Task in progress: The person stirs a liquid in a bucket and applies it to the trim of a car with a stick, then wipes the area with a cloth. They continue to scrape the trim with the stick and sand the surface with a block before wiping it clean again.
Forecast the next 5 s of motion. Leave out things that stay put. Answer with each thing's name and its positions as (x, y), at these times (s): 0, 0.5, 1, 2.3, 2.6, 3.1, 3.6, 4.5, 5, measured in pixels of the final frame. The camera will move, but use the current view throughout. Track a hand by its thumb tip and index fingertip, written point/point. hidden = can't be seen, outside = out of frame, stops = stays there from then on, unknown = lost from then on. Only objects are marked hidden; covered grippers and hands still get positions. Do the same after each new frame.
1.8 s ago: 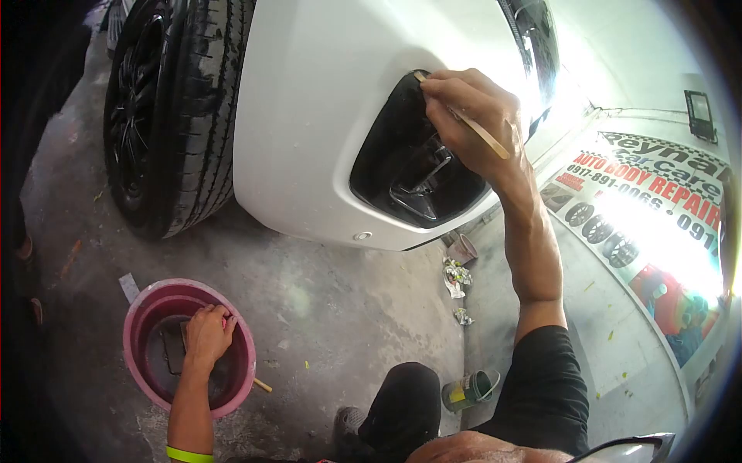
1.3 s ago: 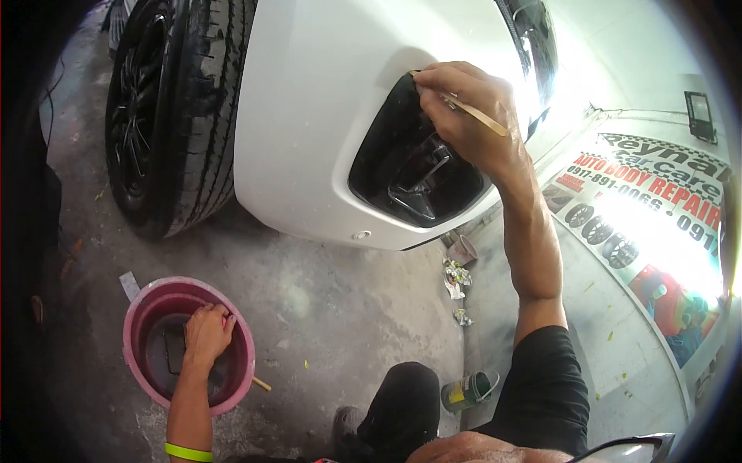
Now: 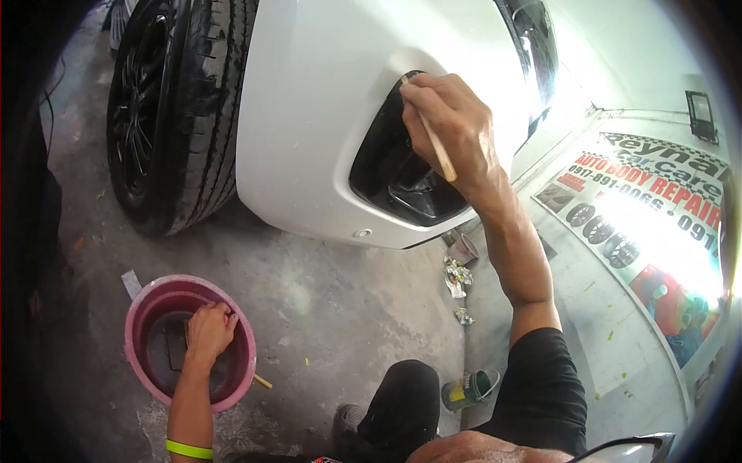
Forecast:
thin wooden stick: (430, 131) (441, 122) (463, 134) (408, 139) (432, 127) (438, 123) (434, 129) (423, 140) (422, 136)
right hand: (413, 106)/(411, 90) (417, 96)/(418, 78) (436, 105)/(430, 91) (398, 101)/(402, 125) (410, 100)/(408, 127) (411, 104)/(407, 125) (406, 99)/(406, 122) (402, 105)/(408, 135) (399, 104)/(409, 136)

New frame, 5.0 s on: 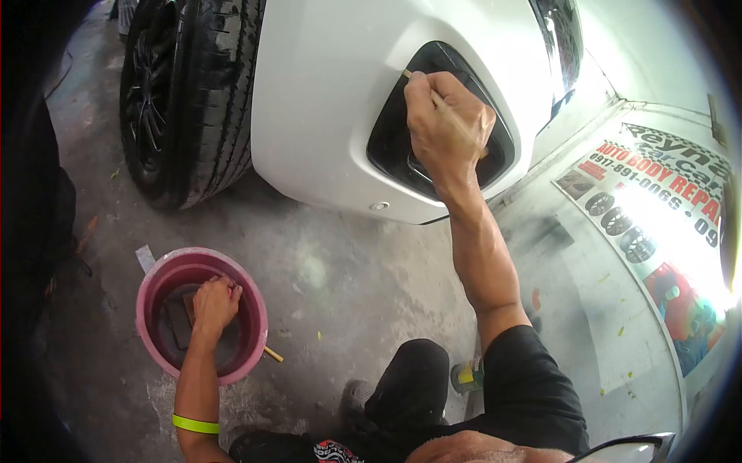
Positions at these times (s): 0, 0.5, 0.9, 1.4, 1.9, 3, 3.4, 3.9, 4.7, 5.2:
thin wooden stick: (442, 106) (450, 104) (443, 111) (436, 108) (407, 125) (442, 117) (238, 299) (188, 310) (247, 284) (452, 116)
pink cloth: (232, 291) (232, 290) (232, 289) (232, 289) (230, 290) (231, 291) (271, 322) (262, 332) (259, 338) (260, 337)
left hand: (237, 286)/(230, 283) (238, 286)/(229, 285) (237, 284)/(229, 283) (236, 285)/(229, 283) (237, 285)/(230, 284) (239, 287)/(231, 287) (274, 285)/(275, 276) (264, 320)/(255, 320) (273, 348)/(253, 330) (275, 347)/(247, 336)
right hand: (418, 73)/(428, 106) (419, 74)/(426, 106) (420, 72)/(419, 97) (415, 69)/(416, 94) (415, 79)/(418, 104) (440, 84)/(438, 87) (341, 220)/(339, 218) (185, 289)/(180, 284) (270, 289)/(253, 272) (458, 124)/(451, 108)

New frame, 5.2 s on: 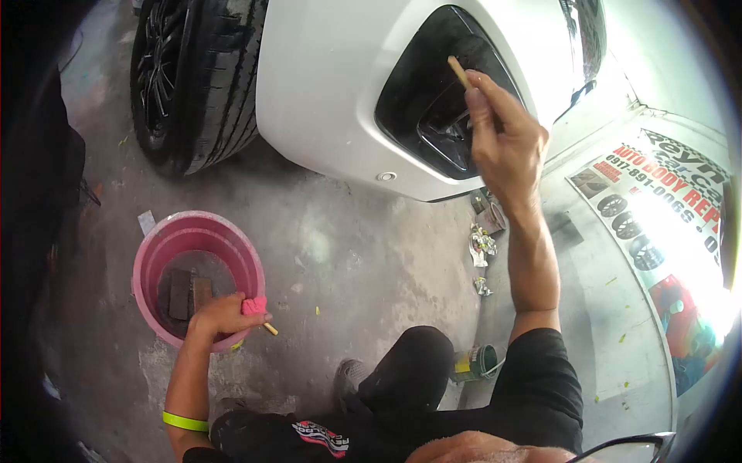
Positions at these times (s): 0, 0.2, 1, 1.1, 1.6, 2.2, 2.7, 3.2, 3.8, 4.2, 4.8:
thin wooden stick: (466, 81) (421, 128) (429, 54) (421, 49) (414, 46) (406, 58) (413, 46) (422, 38) (435, 54) (425, 149) (411, 235)
pink cloth: (254, 307) (254, 307) (254, 307) (254, 306) (254, 306) (253, 307) (254, 306) (253, 306) (252, 304) (220, 270) (568, 60)
left hand: (268, 318)/(242, 305) (268, 319)/(241, 305) (268, 319)/(241, 306) (269, 318)/(242, 307) (268, 318)/(241, 305) (268, 318)/(242, 307) (268, 318)/(241, 306) (267, 318)/(240, 305) (264, 313)/(238, 303) (222, 260)/(215, 243) (502, 54)/(521, 10)
right hand: (473, 89)/(466, 73) (420, 136)/(425, 131) (430, 59)/(431, 47) (423, 54)/(423, 44) (415, 53)/(416, 48) (407, 67)/(411, 54) (414, 54)/(413, 43) (423, 51)/(418, 44) (431, 66)/(427, 59) (402, 77)/(400, 68) (410, 244)/(408, 231)

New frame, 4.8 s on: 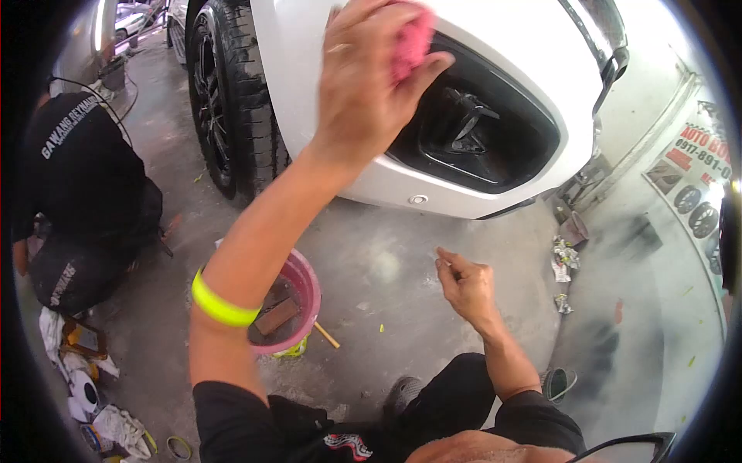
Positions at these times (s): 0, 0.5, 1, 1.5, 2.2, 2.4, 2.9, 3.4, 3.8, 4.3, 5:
thin wooden stick: (442, 256) (441, 272) (427, 272) (471, 248) (486, 80) (441, 32) (421, 22) (432, 30) (409, 26) (427, 28) (424, 27)
pink cloth: (410, 42) (385, 197) (277, 325) stops
left hand: (440, 56)/(414, 4) (364, 194)/(374, 163) (309, 284)/(307, 278) (523, 377)/(522, 428) (347, 283)/(344, 273) (333, 274)/(323, 267) (328, 261)/(316, 258) stops
right hand: (440, 264)/(439, 252) (444, 274)/(442, 259) (430, 280)/(427, 266) (478, 256)/(474, 240) (514, 104)/(504, 78) (479, 60)/(461, 30) (457, 46)/(420, 22) (471, 58)/(439, 26) (451, 48)/(417, 26) (459, 50)/(431, 26) (458, 56)/(430, 28)

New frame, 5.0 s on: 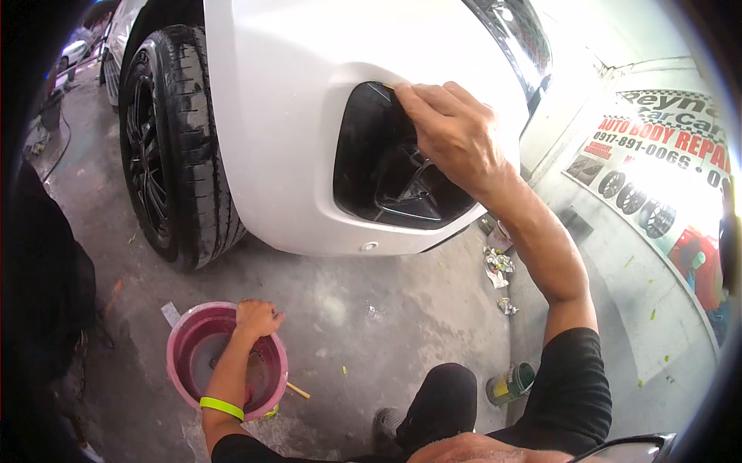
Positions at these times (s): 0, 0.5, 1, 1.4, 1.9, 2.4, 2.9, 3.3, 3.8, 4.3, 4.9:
thin wooden stick: (392, 87) (382, 84) (389, 85) (392, 87) (387, 84) (384, 85) (402, 92) (403, 84) (375, 82) (381, 84) (371, 81)
right hand: (419, 114)/(400, 89) (416, 111)/(395, 88) (423, 109)/(401, 88) (420, 108)/(400, 86) (417, 109)/(397, 88) (414, 106)/(393, 86) (430, 110)/(417, 100) (432, 96)/(411, 86) (407, 98)/(383, 87) (416, 99)/(406, 96) (404, 94)/(386, 89)

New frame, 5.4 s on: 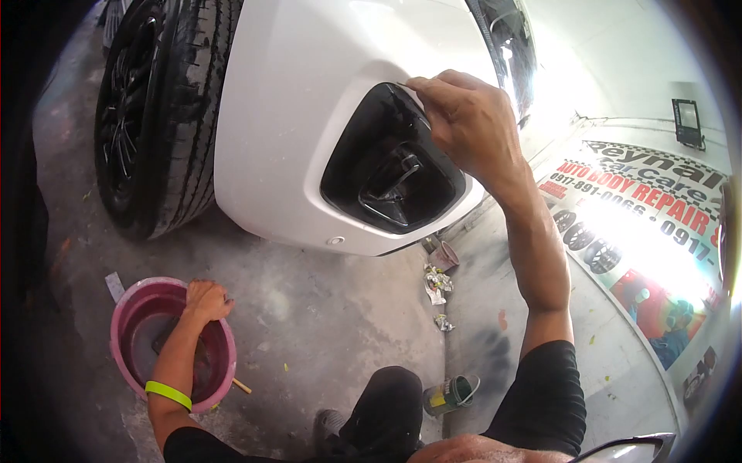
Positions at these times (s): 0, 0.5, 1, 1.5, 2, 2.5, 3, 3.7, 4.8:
thin wooden stick: (407, 84) (400, 88) (395, 85) (419, 106) (469, 173) (462, 137) (465, 153) (468, 171) (463, 164)
right hand: (428, 97)/(418, 93) (426, 106)/(417, 102) (417, 101)/(408, 95) (439, 127)/(425, 111) (482, 184)/(474, 177) (477, 148)/(466, 137) (452, 136)/(447, 136) (482, 183)/(475, 175) (474, 178)/(471, 164)

